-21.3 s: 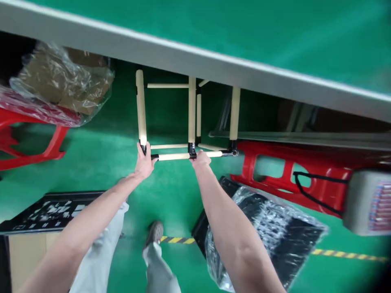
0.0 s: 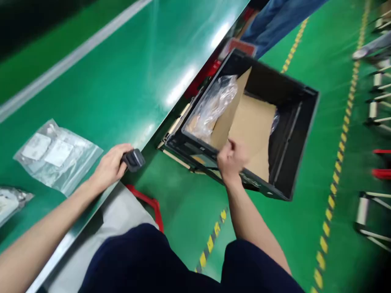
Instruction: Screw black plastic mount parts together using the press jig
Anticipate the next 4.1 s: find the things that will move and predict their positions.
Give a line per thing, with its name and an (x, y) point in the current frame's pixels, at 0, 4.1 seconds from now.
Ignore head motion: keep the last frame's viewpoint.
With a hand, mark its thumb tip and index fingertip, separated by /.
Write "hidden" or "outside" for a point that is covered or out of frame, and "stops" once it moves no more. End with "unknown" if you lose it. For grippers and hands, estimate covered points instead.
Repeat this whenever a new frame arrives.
brown cardboard divider sheet: (231, 110) (204, 156)
black plastic mount part: (133, 160) (55, 286)
left hand: (125, 158)/(133, 148) (94, 216)/(97, 198)
right hand: (216, 144)/(213, 141) (181, 157)/(181, 155)

